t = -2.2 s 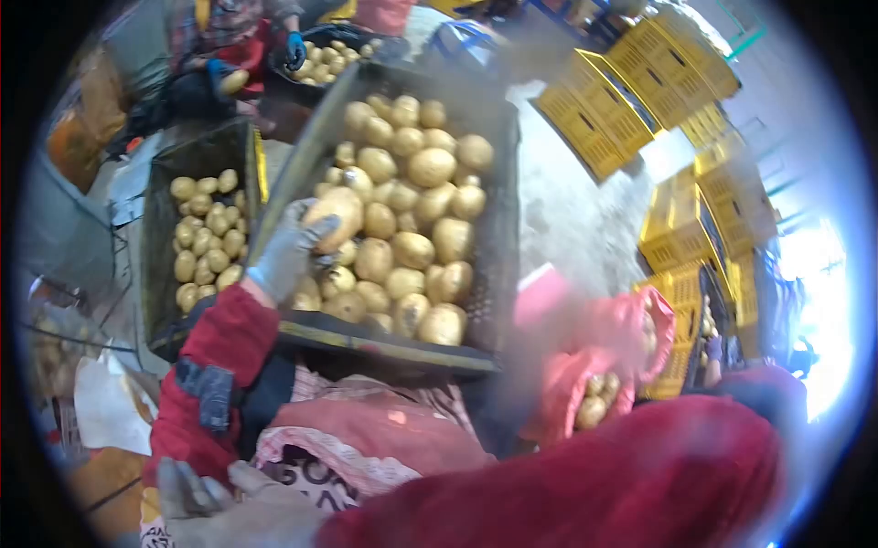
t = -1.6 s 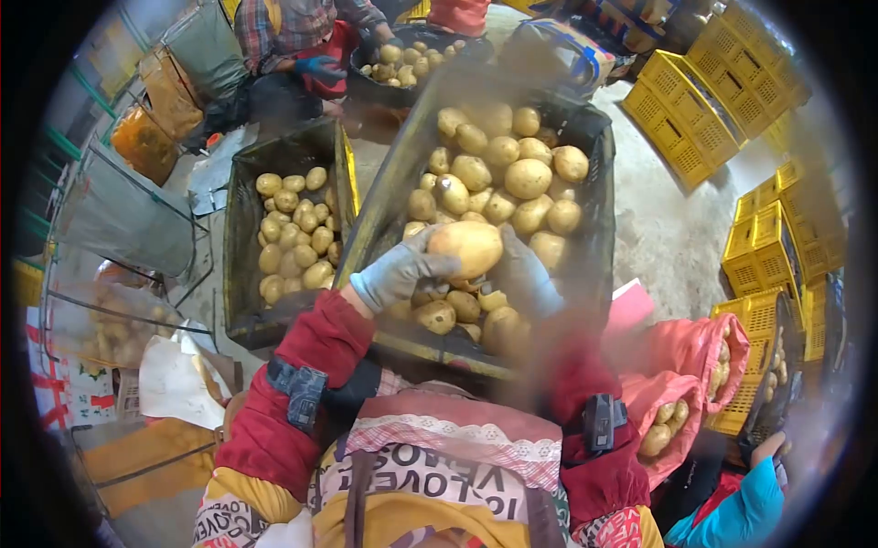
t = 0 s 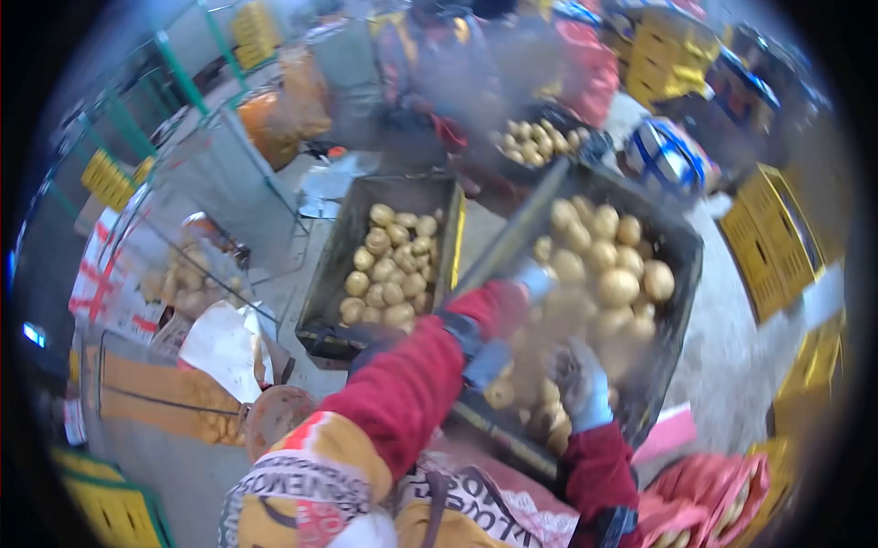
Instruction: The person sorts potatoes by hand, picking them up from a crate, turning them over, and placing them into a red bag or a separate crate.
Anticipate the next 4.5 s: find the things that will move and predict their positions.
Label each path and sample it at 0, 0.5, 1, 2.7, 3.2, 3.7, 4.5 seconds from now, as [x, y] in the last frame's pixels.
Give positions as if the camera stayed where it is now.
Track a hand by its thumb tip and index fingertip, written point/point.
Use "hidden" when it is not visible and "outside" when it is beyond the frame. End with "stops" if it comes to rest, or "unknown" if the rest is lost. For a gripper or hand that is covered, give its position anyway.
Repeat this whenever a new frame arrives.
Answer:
yellow potato: hidden hidden [324, 289] [330, 454] hidden hidden hidden
left hand: [556, 288]/[548, 278] [574, 291]/[548, 264] [300, 279]/[327, 262] [321, 447]/[319, 445] unknown
right hand: [579, 344]/[569, 337] [591, 330]/[583, 322] [574, 345]/[574, 337] [440, 340]/[438, 335] unknown

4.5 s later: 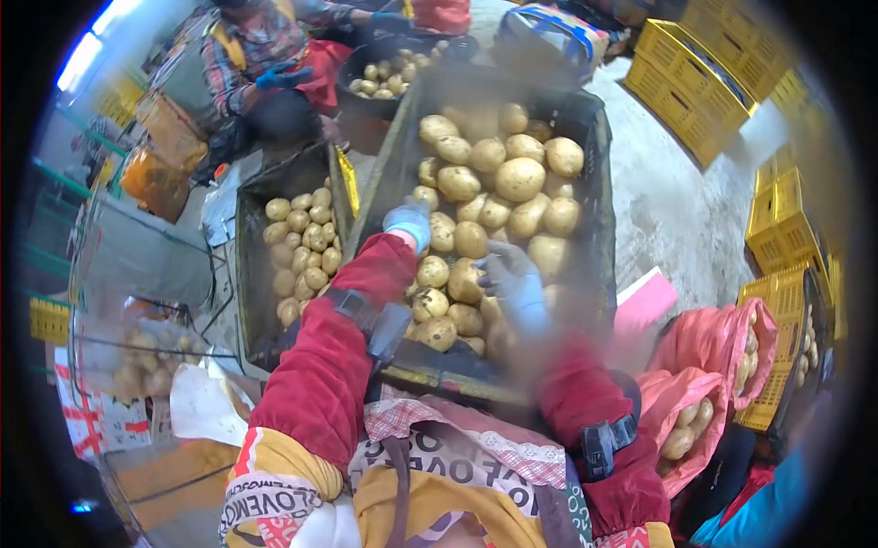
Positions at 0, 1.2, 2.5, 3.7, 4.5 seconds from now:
left hand: [422, 219]/[417, 208] [431, 294]/[425, 249] [433, 300]/[420, 238] [488, 250]/[462, 214] [409, 276]/[435, 259]
right hand: [487, 257]/[487, 244] [476, 277]/[454, 259] [452, 310]/[458, 246] [511, 237]/[516, 222] [464, 298]/[452, 272]

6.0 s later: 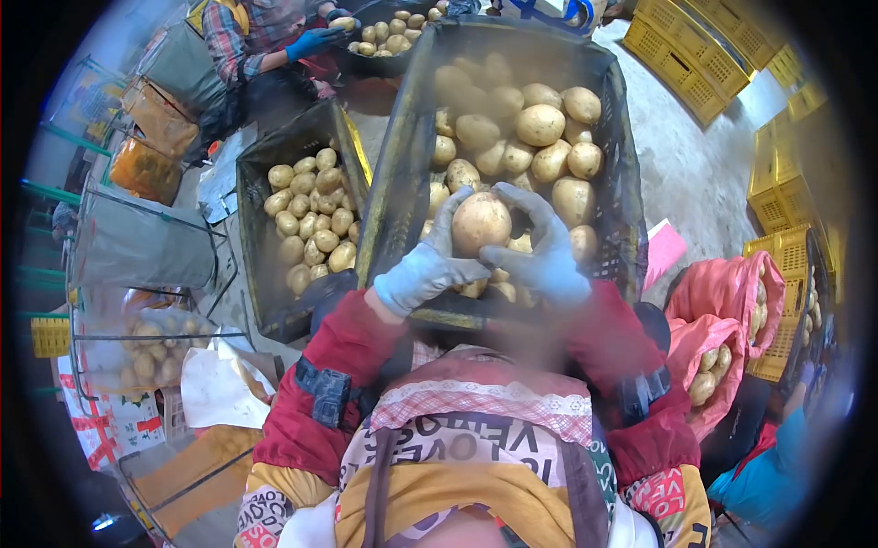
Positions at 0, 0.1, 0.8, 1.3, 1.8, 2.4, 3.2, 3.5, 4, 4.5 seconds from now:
large oval potato: [481, 223] [477, 224] [748, 359] [695, 412] [692, 412] [692, 412] hidden hidden hidden hidden
large spotted potato: hidden hidden hidden hidden hidden hidden hidden [522, 215] [482, 221] [492, 206]
left hand: [494, 265]/[477, 196] [497, 263]/[468, 192] [484, 256]/[485, 230] [490, 269]/[492, 250] [488, 275]/[492, 258] [492, 278]/[497, 257] [459, 230]/[464, 216] [479, 235]/[476, 216] [479, 258]/[471, 197] [485, 251]/[457, 180]
right hand: [483, 259]/[503, 187] [479, 262]/[497, 189] [762, 360]/[751, 339] [687, 406]/[704, 416] [716, 428]/[716, 425] [721, 400]/[733, 401] [523, 202]/[527, 195] [523, 233]/[530, 203] [521, 232]/[506, 186] [531, 213]/[499, 202]

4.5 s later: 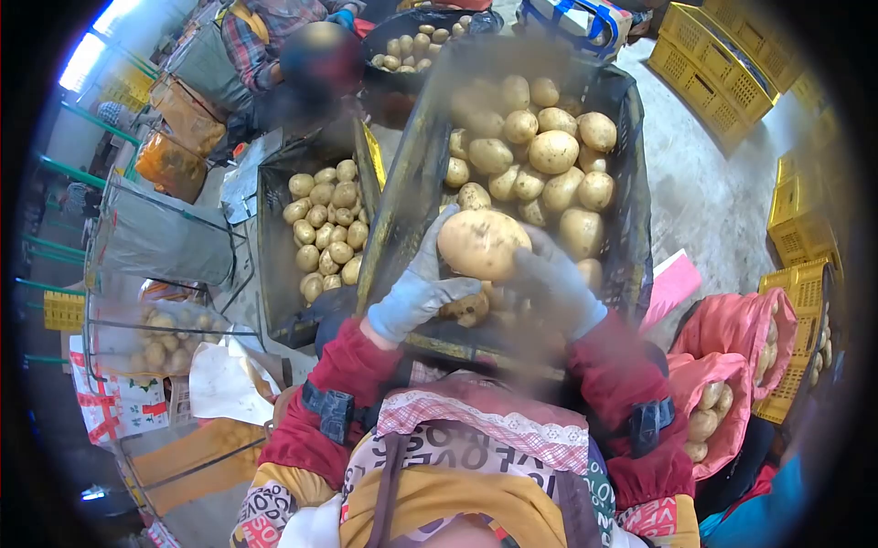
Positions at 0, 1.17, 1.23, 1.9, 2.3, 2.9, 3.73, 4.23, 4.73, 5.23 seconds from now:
large spotted potato: [483, 244] [257, 376] [272, 403] [297, 447] [297, 447] hidden hidden hidden hidden hidden
speckled potato: [475, 199] hidden hidden hidden hidden hidden [505, 236] [454, 251] [364, 193] hidden
left hand: [478, 286]/[457, 211] [265, 378]/[273, 362] [272, 401]/[280, 391] [366, 414]/[352, 406] [293, 361]/[291, 357] [493, 217]/[486, 195] [489, 278]/[496, 185] [455, 282]/[448, 207] [328, 206]/[364, 180] [481, 261]/[488, 240]
right hand: [525, 251]/[497, 236] [508, 254]/[507, 233] [507, 254]/[506, 234] [515, 255]/[514, 238] [531, 240]/[531, 216] [574, 221]/[561, 213] [546, 223]/[504, 218] [492, 276]/[495, 220] [525, 238]/[534, 210] [490, 264]/[484, 242]

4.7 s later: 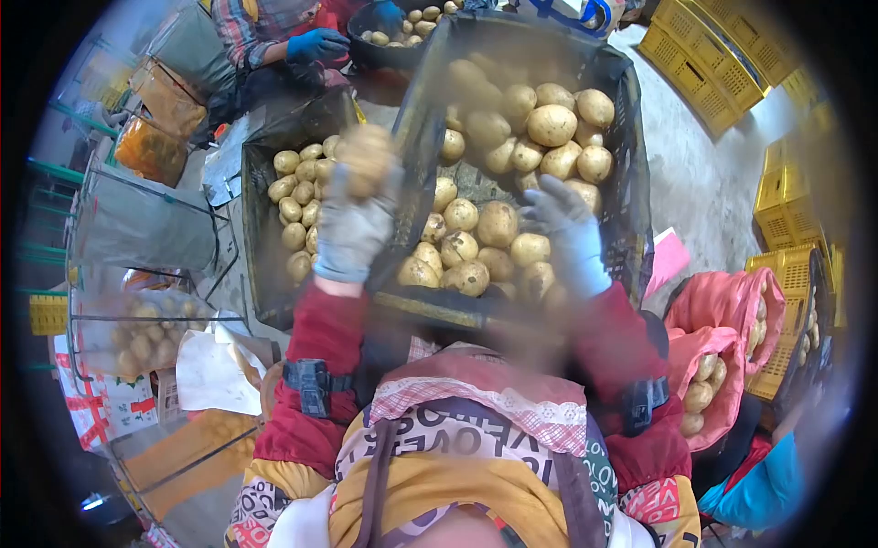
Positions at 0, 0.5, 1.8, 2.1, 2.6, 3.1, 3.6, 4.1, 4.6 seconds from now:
tan oval potato: [497, 223] hidden [473, 220] [451, 219] [458, 216] [457, 211] [459, 219] [315, 178] hidden
left hand: [329, 170]/[365, 145] [477, 233]/[483, 212] [456, 249]/[457, 195] [440, 260]/[436, 186] [445, 235]/[463, 194] [419, 198]/[466, 201] [464, 259]/[441, 179] [421, 193]/[437, 157] [471, 216]/[474, 208]
right hand: [533, 204]/[540, 178] [497, 231]/[491, 208] [497, 242]/[497, 196] [484, 260]/[477, 204] [484, 240]/[486, 203] [503, 223]/[490, 198] [492, 240]/[491, 196] [540, 195]/[534, 183] [519, 194]/[518, 183]

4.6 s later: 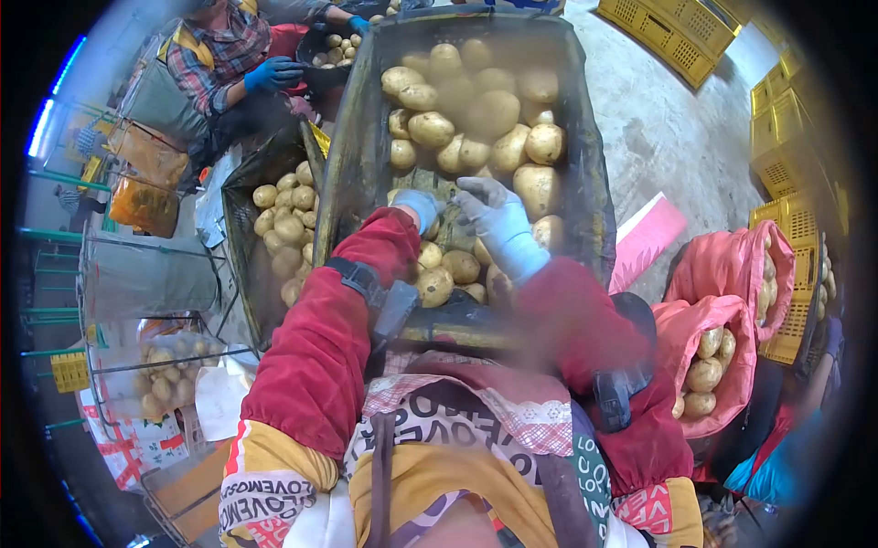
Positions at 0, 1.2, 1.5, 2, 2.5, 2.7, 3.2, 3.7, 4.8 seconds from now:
yellow potato: [429, 225] [408, 244] [365, 223] hidden hidden hidden hidden hidden hidden
pale yellow potato: hidden [376, 214] [393, 207] [417, 197] [436, 190] [433, 218] [415, 218] [396, 234] hidden
left hand: [431, 223]/[434, 213] [411, 275]/[406, 219] [386, 263]/[367, 207] [425, 194]/[425, 180] [440, 210]/[441, 167] [446, 242]/[447, 159] [401, 253]/[403, 212] [394, 270]/[402, 216] [396, 243]/[393, 228]
right hand: [458, 195]/[459, 183] [430, 251]/[421, 214] [436, 234]/[431, 215] [467, 202]/[453, 199] [467, 188]/[473, 183] [457, 192]/[423, 197] [448, 206]/[414, 220] [435, 249]/[427, 196] [458, 195]/[453, 187]

